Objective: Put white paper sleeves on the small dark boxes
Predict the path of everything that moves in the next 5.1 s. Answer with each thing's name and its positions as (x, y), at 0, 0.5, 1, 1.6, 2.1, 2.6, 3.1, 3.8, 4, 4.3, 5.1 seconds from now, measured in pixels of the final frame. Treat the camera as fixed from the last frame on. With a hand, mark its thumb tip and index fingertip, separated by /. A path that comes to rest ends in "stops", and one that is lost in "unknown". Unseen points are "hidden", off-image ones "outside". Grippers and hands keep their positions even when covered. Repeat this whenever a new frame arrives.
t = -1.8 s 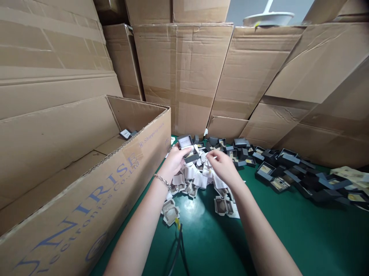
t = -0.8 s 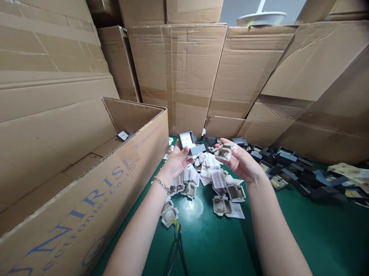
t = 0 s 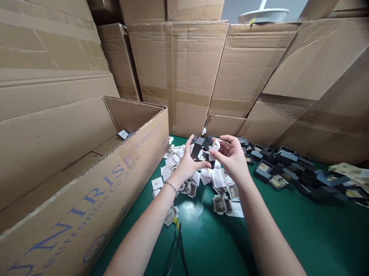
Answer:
small dark hinged box: (198, 149) (200, 151) (202, 152) (202, 152) (201, 152) (205, 154) (205, 153) (203, 150) (203, 151) (203, 150) (198, 147)
white folded paper insert: (214, 150) (212, 151) (211, 152) (210, 155) (207, 158) hidden hidden hidden (205, 160) (205, 159) hidden
left hand: (214, 165)/(193, 135) (215, 168)/(196, 137) (216, 169)/(198, 138) (214, 170)/(197, 138) (212, 167)/(196, 138) (212, 172)/(199, 139) (213, 168)/(198, 138) (207, 163)/(195, 137) (207, 162)/(194, 136) (207, 164)/(194, 135) (197, 157)/(189, 132)
right hand: (211, 151)/(221, 140) (208, 156)/(214, 144) (208, 160)/(213, 148) (208, 162)/(212, 148) (205, 158)/(205, 157) (205, 160)/(202, 162) (204, 159)/(205, 159) (203, 159)/(199, 157) (203, 161)/(202, 158) (203, 160)/(201, 157) (198, 158)/(195, 155)

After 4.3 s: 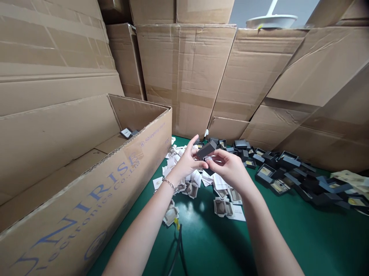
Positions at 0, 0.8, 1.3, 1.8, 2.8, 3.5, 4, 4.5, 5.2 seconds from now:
small dark hinged box: (206, 151) (202, 148) (200, 150) (201, 152) (210, 165) (212, 166) hidden hidden hidden
small dark hinged box: (266, 174) (266, 174) (266, 174) (266, 174) (266, 174) (266, 174) (266, 174) (266, 174) (212, 145)
white folded paper insert: (208, 160) hidden hidden hidden (209, 173) (211, 172) hidden hidden hidden
left hand: (211, 165)/(197, 136) (201, 158)/(192, 133) (193, 151)/(199, 134) (203, 149)/(203, 149) (210, 166)/(216, 154) (211, 162)/(213, 149) (183, 166)/(183, 159) (183, 173)/(180, 158) (193, 147)/(196, 150)
right hand: (206, 161)/(204, 158) (202, 159)/(199, 156) (200, 162)/(194, 154) (202, 164)/(196, 158) (209, 154)/(205, 152) (214, 159)/(213, 149) unknown

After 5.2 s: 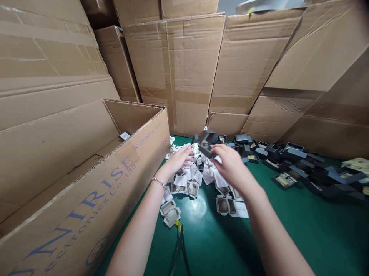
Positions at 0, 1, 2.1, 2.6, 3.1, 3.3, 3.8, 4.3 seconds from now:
small dark hinged box: (208, 143) (175, 139) (198, 148) (204, 152) stops
white folded paper insert: hidden (177, 190) (212, 145) (205, 150) (205, 150) (204, 150) (201, 155) (201, 151)
left hand: (190, 146)/(194, 149) (170, 136)/(186, 143) (191, 141)/(201, 147) (199, 144)/(209, 147) (200, 145)/(206, 147) stops
right hand: (212, 158)/(209, 155) (182, 183)/(182, 186) (213, 146)/(207, 144) (210, 151)/(205, 149) (207, 153)/(204, 152) (206, 153)/(203, 154) (208, 160)/(199, 156) (205, 161)/(195, 157)

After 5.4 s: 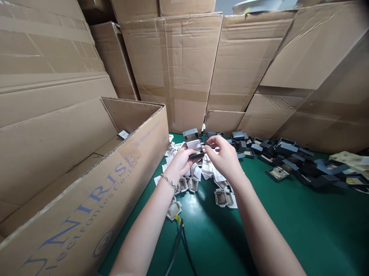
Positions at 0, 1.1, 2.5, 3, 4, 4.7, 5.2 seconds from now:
small dark hinged box: (194, 144) (200, 147) (207, 151) (198, 143) (189, 142) (188, 141) (195, 148)
white folded paper insert: (194, 144) (199, 148) (205, 154) (198, 144) (188, 143) (186, 143) (194, 149)
flat white paper piece: hidden hidden hidden hidden hidden (196, 168) (210, 145)
left hand: (199, 153)/(198, 143) (201, 153)/(203, 143) (207, 151)/(208, 151) (197, 142)/(193, 138) (191, 145)/(189, 144) (182, 137)/(187, 140) (180, 135)/(199, 137)
right hand: (207, 146)/(207, 145) (204, 151)/(201, 150) (208, 145)/(208, 138) (207, 149)/(209, 139) (216, 145)/(219, 138) (200, 170)/(203, 172) (214, 143)/(213, 148)

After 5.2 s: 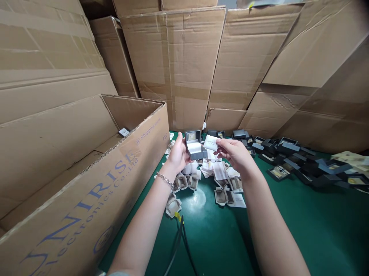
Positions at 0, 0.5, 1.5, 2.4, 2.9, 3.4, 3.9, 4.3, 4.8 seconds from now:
small dark hinged box: (195, 146) (202, 149) (205, 155) (189, 144) (191, 144) (196, 150) (206, 154) stops
white folded paper insert: (194, 147) (201, 152) (203, 159) (188, 146) (189, 146) hidden hidden hidden hidden
flat white paper piece: (211, 143) (202, 143) (204, 147) (187, 136) (188, 137) hidden hidden hidden hidden
white folded paper insert: (193, 182) (193, 182) (193, 182) (191, 182) (210, 153) (214, 143) (209, 141) (217, 146) (215, 150)
left hand: (181, 132)/(200, 135) (189, 136)/(206, 140) unknown
right hand: (214, 140)/(214, 146) (207, 144)/(205, 144) (204, 146)/(203, 144) (195, 189)/(191, 181) (210, 160)/(208, 150) (217, 149)/(213, 136) (218, 142)/(211, 136) (224, 148)/(216, 141) (215, 153)/(212, 146)

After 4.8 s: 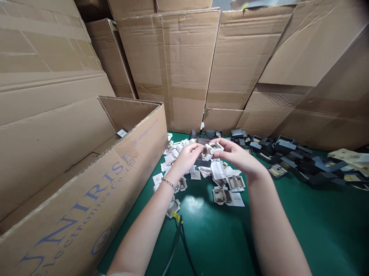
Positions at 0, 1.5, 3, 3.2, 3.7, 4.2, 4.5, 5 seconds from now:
small dark hinged box: (202, 152) (197, 148) (202, 144) stops
white folded paper insert: (212, 150) (208, 147) (211, 144) (211, 145) (209, 145) (207, 145) (209, 146) (207, 143)
left hand: (203, 145)/(205, 150) (198, 138)/(200, 147) (210, 159)/(204, 137) (210, 158)/(205, 137) (206, 158)/(206, 137) (204, 156)/(205, 136) (208, 158)/(208, 139) (209, 156)/(205, 136)
right hand: (212, 153)/(209, 146) (205, 152)/(206, 130) (209, 149)/(214, 129) (209, 151)/(213, 129) (207, 154)/(208, 131) (205, 152)/(209, 132) (206, 154)/(212, 132) (201, 148)/(214, 129)

